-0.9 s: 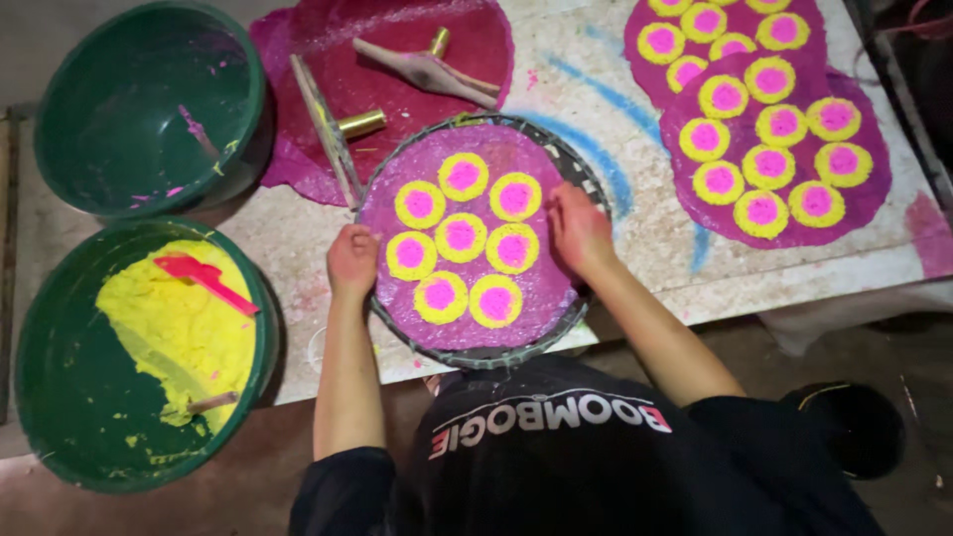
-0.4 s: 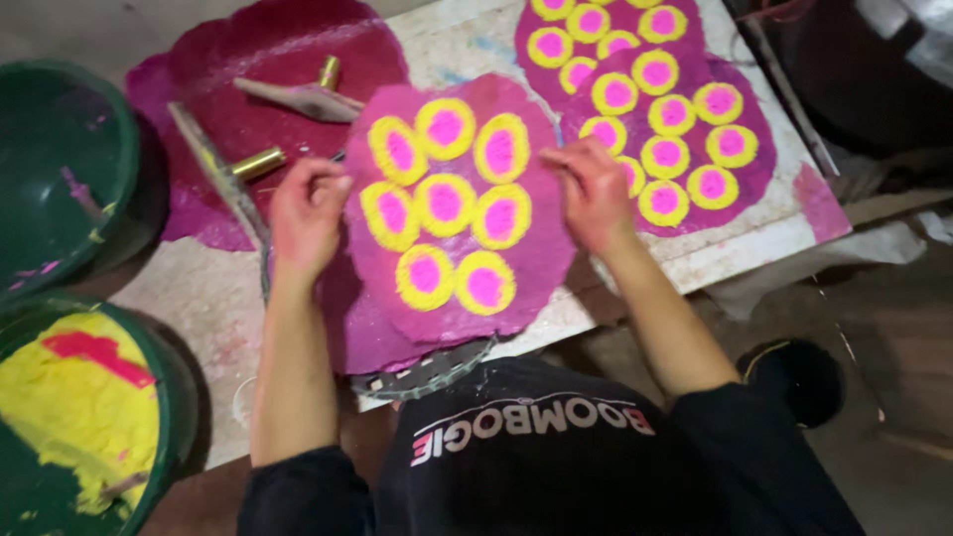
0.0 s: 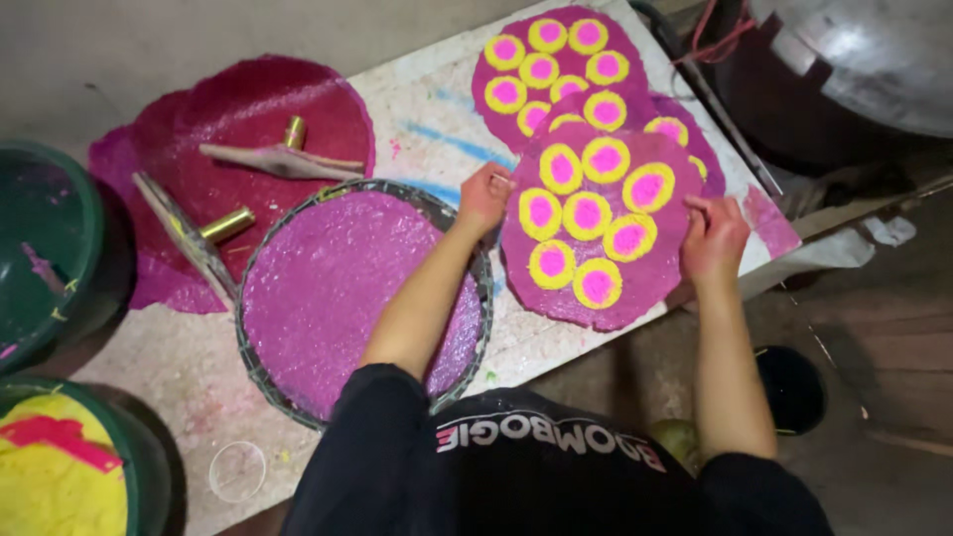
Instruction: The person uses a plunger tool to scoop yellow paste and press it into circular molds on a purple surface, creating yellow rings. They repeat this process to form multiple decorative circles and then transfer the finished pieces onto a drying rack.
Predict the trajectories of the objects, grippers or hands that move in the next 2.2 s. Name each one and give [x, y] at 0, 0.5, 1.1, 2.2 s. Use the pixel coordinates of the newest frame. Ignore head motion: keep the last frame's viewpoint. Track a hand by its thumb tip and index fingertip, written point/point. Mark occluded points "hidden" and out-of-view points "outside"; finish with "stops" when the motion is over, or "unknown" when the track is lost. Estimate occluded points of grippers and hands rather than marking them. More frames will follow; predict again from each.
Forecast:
white ring mold: [237, 471] [237, 471] [281, 444] [340, 349]
left hand: [514, 177]/[507, 168] [315, 286]/[307, 270] [207, 484]/[173, 478] [206, 422]/[175, 399]
right hand: [694, 207]/[688, 196] [553, 270]/[555, 279] [190, 477]/[154, 502] [162, 290]/[177, 285]

